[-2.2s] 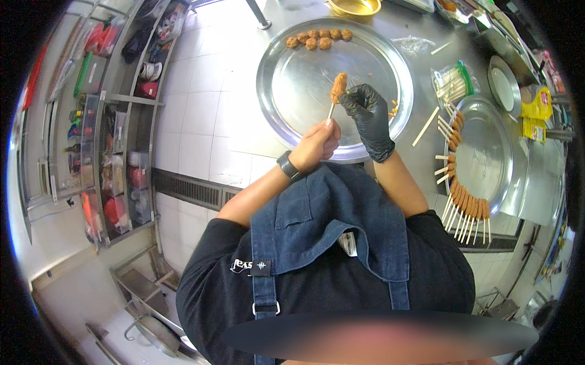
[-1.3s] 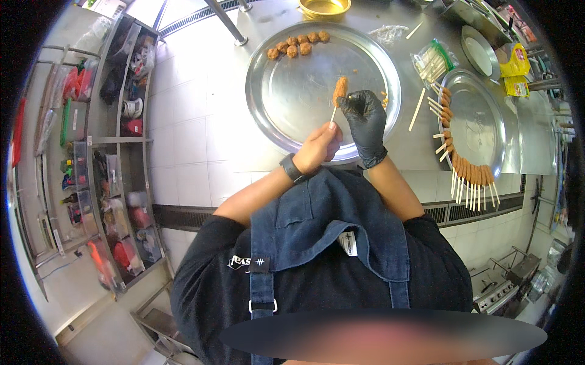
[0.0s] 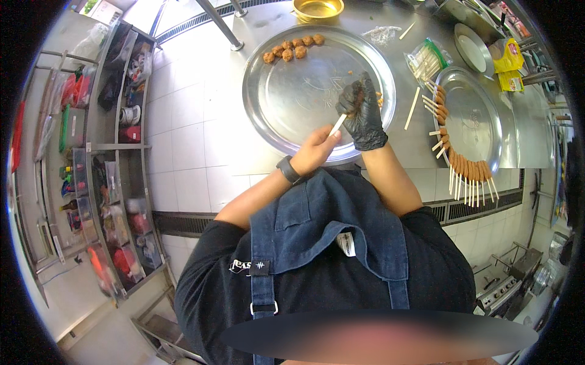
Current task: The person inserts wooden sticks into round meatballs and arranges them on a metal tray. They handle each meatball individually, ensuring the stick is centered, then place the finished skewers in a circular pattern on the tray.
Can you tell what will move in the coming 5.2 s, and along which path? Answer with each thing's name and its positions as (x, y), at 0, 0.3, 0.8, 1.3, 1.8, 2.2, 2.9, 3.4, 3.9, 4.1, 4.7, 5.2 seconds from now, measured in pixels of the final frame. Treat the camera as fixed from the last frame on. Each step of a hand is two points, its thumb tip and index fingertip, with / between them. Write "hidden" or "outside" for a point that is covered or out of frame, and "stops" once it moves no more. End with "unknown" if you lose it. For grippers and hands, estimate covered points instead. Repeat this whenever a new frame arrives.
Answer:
minced meat skewer on a wooden stick: (349, 109) (353, 113) (349, 112) (342, 111) (324, 119) (323, 117) (360, 110) (364, 102) (362, 104) (357, 105) (359, 109) (356, 95)
left hand: (336, 131)/(339, 146) (337, 138)/(337, 150) (331, 134)/(334, 153) (328, 137)/(326, 148) (310, 144)/(309, 158) (309, 141)/(308, 155) (346, 133)/(346, 152) (356, 126)/(358, 137) (351, 130)/(357, 143) (345, 130)/(353, 144) (347, 130)/(354, 145) (345, 126)/(353, 140)
right hand: (366, 73)/(358, 89) (373, 77)/(362, 91) (372, 79)/(350, 84) (371, 86)/(349, 94) (348, 97)/(328, 91) (341, 94)/(327, 85) (371, 79)/(354, 77) (375, 79)/(356, 77) (372, 74)/(360, 79) (367, 76)/(356, 81) (365, 84)/(348, 77) (351, 94)/(345, 77)

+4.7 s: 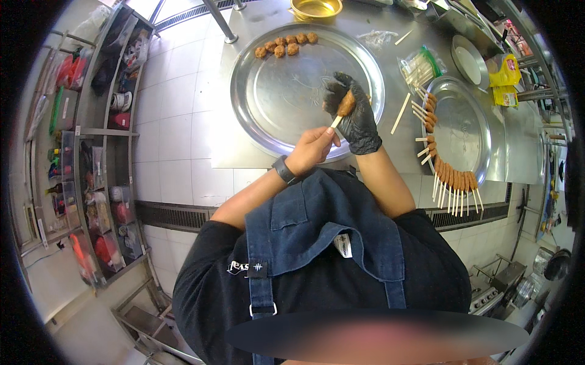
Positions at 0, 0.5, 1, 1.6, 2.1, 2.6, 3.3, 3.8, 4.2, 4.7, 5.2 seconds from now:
minced meat skewer on a wooden stick: (345, 109) (343, 94) (335, 93) (333, 97) (352, 111) (354, 116) (371, 122) (398, 134) (406, 139) (397, 138) (352, 122)
left hand: (330, 129)/(337, 145) (329, 125)/(336, 139) (323, 123)/(332, 136) (322, 122)/(333, 131) (335, 134)/(340, 134) (338, 138)/(339, 144) (358, 144)/(362, 153) (384, 152)/(388, 166) (393, 155)/(395, 167) (384, 155)/(384, 167) (338, 142)/(345, 163)
right hand: (353, 84)/(336, 76) (337, 93)/(333, 76) (331, 95)/(324, 77) (337, 89)/(326, 77) (366, 83)/(358, 91) (370, 87)/(358, 90) (383, 97)/(364, 91) (412, 111)/(398, 104) (417, 115)/(404, 105) (415, 112)/(402, 110) (369, 90)/(353, 93)

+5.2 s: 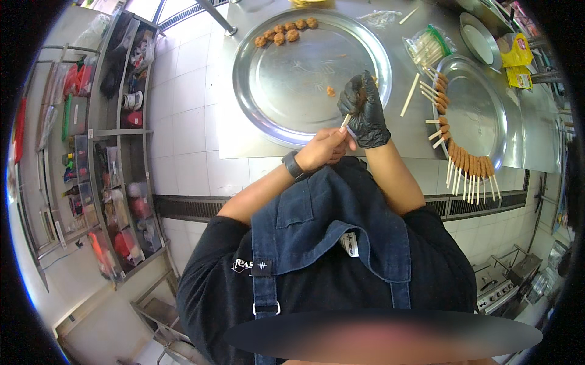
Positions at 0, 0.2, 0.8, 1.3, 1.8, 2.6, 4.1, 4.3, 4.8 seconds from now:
minced meat skewer on a wooden stick: (354, 105) (323, 99) (310, 101) (333, 102) (355, 89) (362, 83) (348, 93) (344, 86) (352, 85)
left hand: (342, 126)/(351, 148) (317, 122)/(324, 146) (297, 124)/(297, 142) (316, 118)/(317, 144) (349, 111)/(356, 127) (349, 106)/(352, 123) (337, 113)/(338, 128) (334, 112)/(340, 126) (339, 111)/(336, 115)
right hand: (368, 69)/(351, 74) (346, 69)/(329, 81) (323, 70)/(303, 64) (340, 72)/(329, 70) (372, 68)/(354, 56) (369, 59)/(355, 55) (359, 66)/(334, 63) (378, 62)/(341, 56) (388, 57)/(345, 47)

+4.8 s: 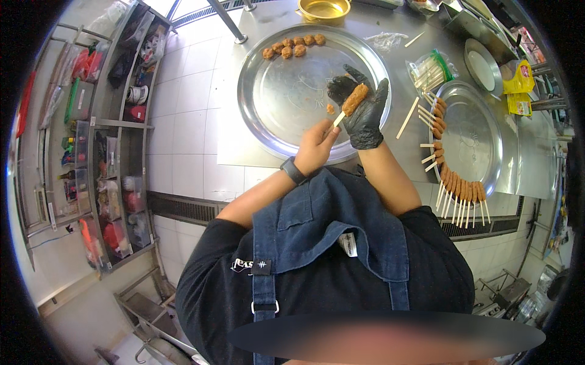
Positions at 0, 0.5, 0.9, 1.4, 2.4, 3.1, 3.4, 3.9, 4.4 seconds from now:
minced meat skewer on a wooden stick: (351, 105) (349, 107) (349, 96) (345, 94) (350, 107) (352, 110) (358, 110) stops
left hand: (337, 129)/(333, 133) (334, 127)/(341, 135) (331, 125)/(339, 134) (329, 122)/(338, 132) (338, 130)/(337, 137) (335, 129)/(342, 148) (342, 132)/(345, 149) (350, 133)/(342, 152) (348, 133)/(344, 154)
right hand: (388, 80)/(348, 68) (362, 81)/(348, 72) (338, 97)/(334, 87) (336, 99)/(328, 90) (384, 84)/(354, 71) (380, 83)/(346, 74) (389, 86)/(355, 74) (390, 86)/(358, 78) (391, 86)/(355, 74)

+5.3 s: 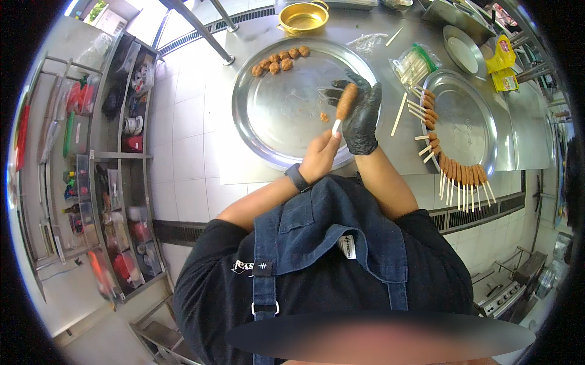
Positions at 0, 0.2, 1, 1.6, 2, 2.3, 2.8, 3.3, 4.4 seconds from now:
minced meat skewer on a wooden stick: (345, 106) (343, 106) (349, 111) (338, 115) (341, 114) (346, 114) (342, 104) (334, 102) (351, 113)
right hand: (378, 85)/(346, 75) (383, 88)/(354, 76) (381, 87)/(350, 74) (343, 86)/(330, 88) (343, 86)/(331, 94) (359, 82)/(332, 85) (338, 97)/(332, 84) (323, 112)/(324, 91) (380, 86)/(347, 80)

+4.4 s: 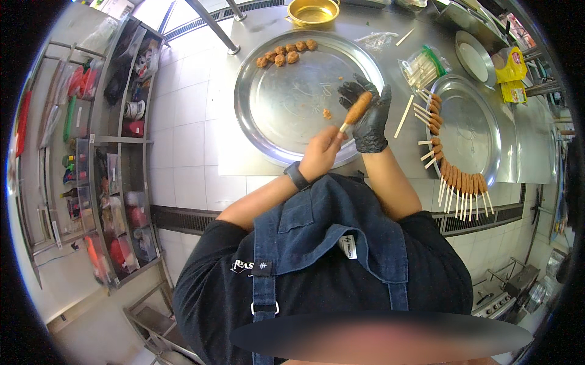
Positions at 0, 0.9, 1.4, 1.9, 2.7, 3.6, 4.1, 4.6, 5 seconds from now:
minced meat skewer on a wooden stick: (356, 112) (333, 110) (311, 113) (322, 112) (367, 124) (340, 106) (336, 104) (347, 103) (354, 103)
left hand: (340, 136)/(343, 142) (320, 135)/(324, 136) (307, 138)/(312, 144) (313, 135)/(314, 153) (355, 142)/(355, 162) (332, 133)/(338, 150) (323, 126)/(325, 146) (332, 125)/(335, 146) (339, 127)/(342, 147)
right hand: (387, 87)/(353, 78) (357, 82)/(326, 75) (339, 87)/(318, 78) (341, 88)/(329, 81) (398, 97)/(374, 79) (375, 84)/(347, 74) (342, 83)/(331, 76) (341, 96)/(338, 83) (343, 106)/(341, 92)

